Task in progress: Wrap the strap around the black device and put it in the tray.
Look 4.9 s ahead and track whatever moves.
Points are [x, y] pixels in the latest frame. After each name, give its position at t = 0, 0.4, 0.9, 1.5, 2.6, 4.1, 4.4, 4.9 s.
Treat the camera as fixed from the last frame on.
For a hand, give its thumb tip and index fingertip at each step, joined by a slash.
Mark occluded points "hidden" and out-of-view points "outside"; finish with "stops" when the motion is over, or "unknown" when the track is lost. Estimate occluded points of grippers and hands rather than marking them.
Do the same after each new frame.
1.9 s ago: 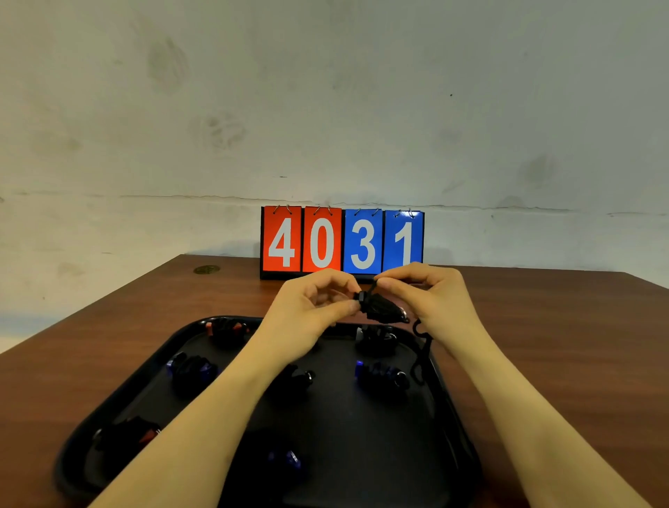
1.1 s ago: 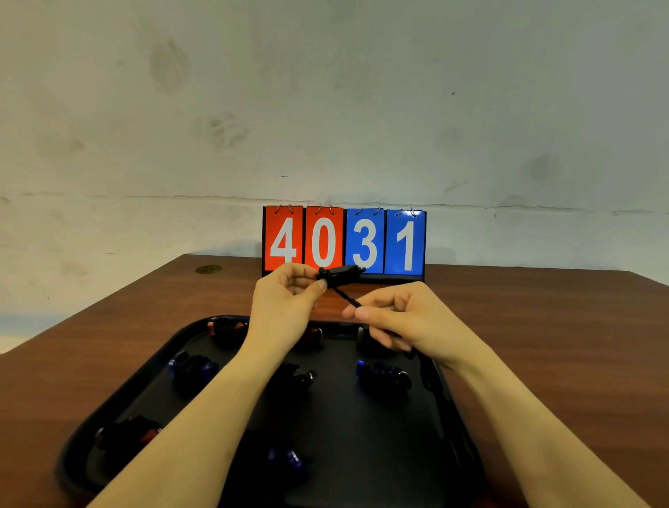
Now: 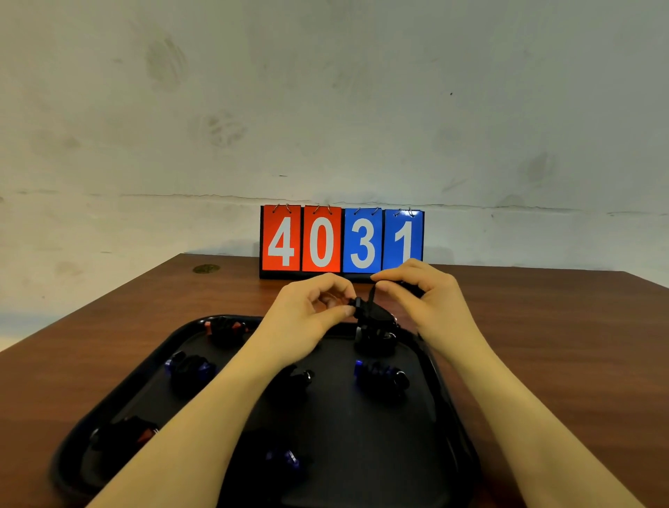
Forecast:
black whistle-like device with strap: [372, 312] [370, 286] [334, 275] [353, 304] [359, 278] [342, 276] stops
left hand: [354, 307]/[360, 298] [348, 291]/[351, 278] [318, 276]/[317, 272] [336, 296]/[340, 291] [342, 287]/[345, 278] [334, 288]/[334, 273] stops
right hand: [380, 283]/[371, 274] [367, 296]/[355, 293] [347, 314]/[334, 312] [369, 289]/[361, 282] [371, 281]/[365, 288] [349, 297]/[345, 286] [364, 283]/[361, 280] [365, 285]/[367, 282]

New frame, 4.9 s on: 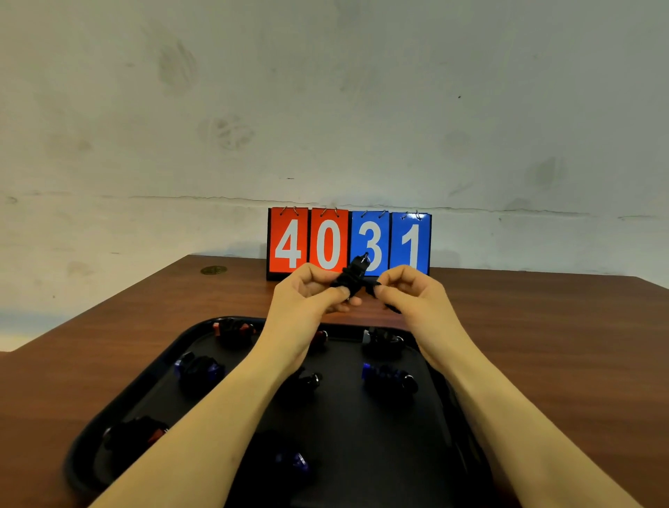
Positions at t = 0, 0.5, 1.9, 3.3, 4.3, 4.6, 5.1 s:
black whistle-like device with strap: [352, 275] [349, 273] [342, 292] [339, 297] [335, 295] [329, 290] [323, 289]
left hand: [346, 290]/[343, 279] [344, 288]/[340, 279] [345, 311]/[358, 263] [364, 293]/[366, 290] [366, 297]/[365, 293] [363, 287]/[361, 280] [353, 281]/[357, 275]
right hand: [373, 288]/[375, 285] [357, 294]/[365, 287] [366, 293]/[364, 285] [369, 292]/[371, 286] [373, 288]/[373, 290] [372, 288]/[376, 295] [363, 290]/[363, 254]

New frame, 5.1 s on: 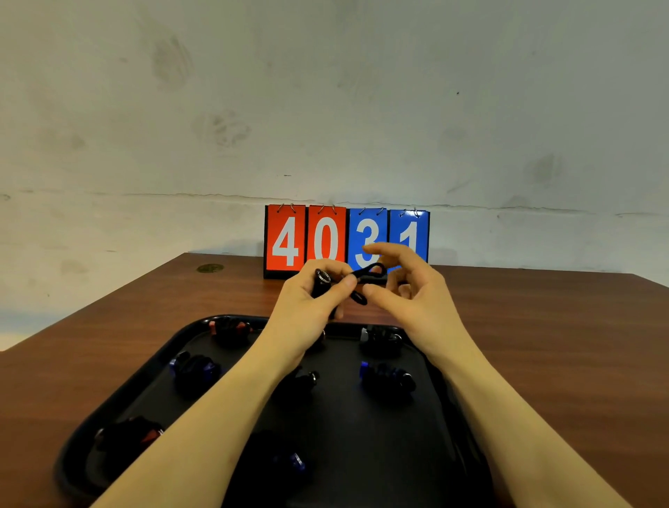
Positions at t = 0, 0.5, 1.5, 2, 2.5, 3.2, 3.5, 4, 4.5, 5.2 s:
left hand: [351, 278]/[356, 272] [321, 276]/[333, 266] [331, 272]/[331, 265] [354, 287]/[355, 281] [353, 287]/[359, 281] [356, 288]/[361, 289] [355, 290]/[362, 285] [357, 287]/[360, 288] [360, 291]/[360, 281] [358, 287]/[362, 281]
right hand: [361, 286]/[361, 250] [374, 293]/[371, 291] [359, 289]/[351, 284] [361, 284]/[357, 277] [362, 296]/[364, 293] [365, 300]/[365, 297] [367, 295]/[365, 292] [363, 295]/[367, 296] [367, 285]/[369, 289] [370, 281]/[371, 286]

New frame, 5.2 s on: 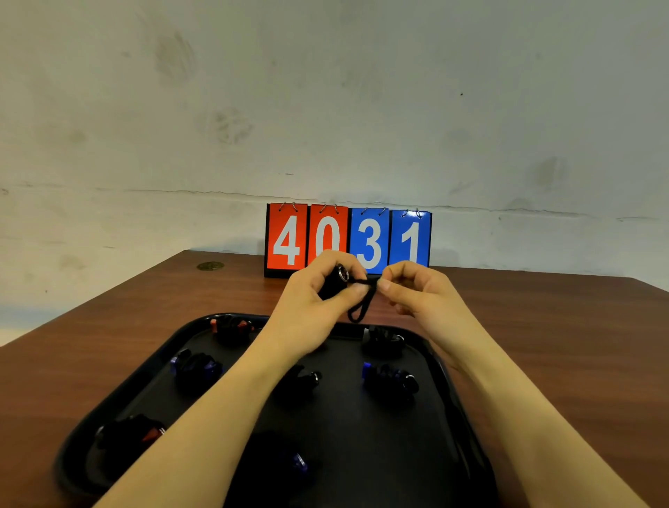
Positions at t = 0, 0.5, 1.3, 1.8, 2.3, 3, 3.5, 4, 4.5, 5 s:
black whistle-like device with strap: [333, 283] [323, 275] [331, 272] [333, 273] [333, 273] [338, 276] [329, 274] [315, 271] [317, 270] [333, 271]
left hand: [363, 287]/[367, 280] [349, 272]/[352, 267] [355, 265]/[361, 259] [360, 267]/[364, 259] [360, 265]/[365, 262] [362, 270]/[366, 270] [352, 265]/[356, 269] [335, 263]/[336, 261] [338, 265]/[341, 260] [341, 282]/[357, 250]
right hand: [375, 281]/[376, 286] [365, 288]/[357, 279] [386, 278]/[384, 263] [380, 277]/[368, 266] [346, 296]/[360, 269] [387, 277]/[388, 283] [402, 275]/[400, 266] [404, 314]/[373, 260] [361, 356]/[343, 271] [363, 284]/[353, 285]

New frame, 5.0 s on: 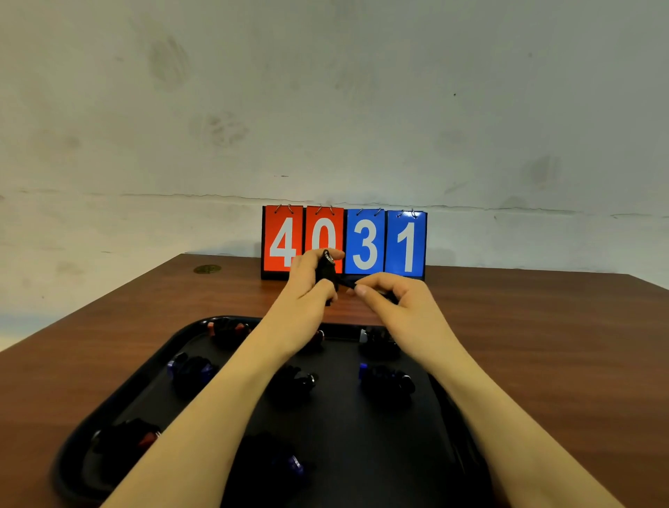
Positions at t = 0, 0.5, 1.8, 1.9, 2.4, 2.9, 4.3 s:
black whistle-like device with strap: [326, 272] [341, 274] [375, 290] [370, 279] [340, 277] [347, 287] [346, 290]
left hand: [334, 283]/[349, 251] [345, 281]/[345, 251] [366, 306]/[372, 263] [363, 295]/[370, 257] [343, 284]/[343, 260] [351, 297]/[352, 279] [359, 298]/[358, 277]
right hand: [356, 285]/[346, 286] [355, 294]/[353, 289] [381, 287]/[387, 279] [374, 291]/[381, 284] [366, 296]/[363, 290] [363, 289]/[367, 288] [367, 287]/[364, 277]

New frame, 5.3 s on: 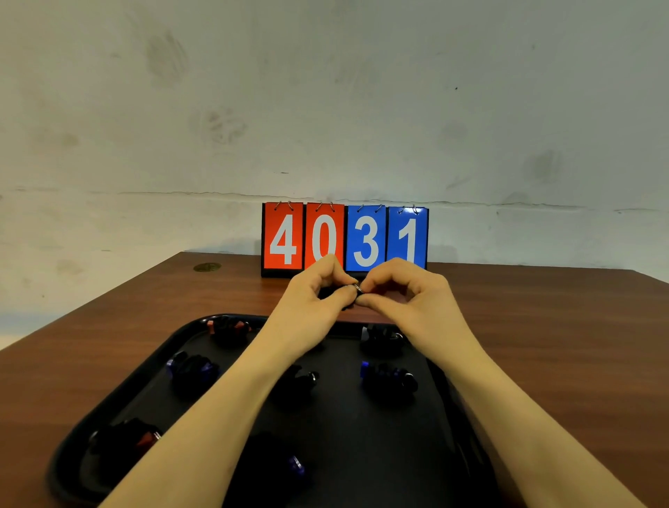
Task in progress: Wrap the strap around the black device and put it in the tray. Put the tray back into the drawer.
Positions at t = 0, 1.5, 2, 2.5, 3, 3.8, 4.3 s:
black whistle-like device with strap: [340, 293] [354, 288] [365, 292] [387, 408] [391, 424] [391, 424] [371, 405]
black plastic tray: [296, 403] [296, 403] [296, 403] [296, 403] [296, 403] [279, 400] [261, 380]
left hand: [356, 284]/[354, 287] [366, 291]/[370, 281] [384, 294]/[385, 284] [407, 462]/[408, 415] [368, 422]/[362, 378] [166, 377]/[130, 386] [156, 350]/[111, 371]
right hand: [358, 297]/[359, 290] [374, 283]/[371, 282] [389, 285]/[394, 293] [429, 436]/[446, 456] [432, 422]/[444, 416] [401, 384]/[454, 389] [382, 354]/[413, 371]

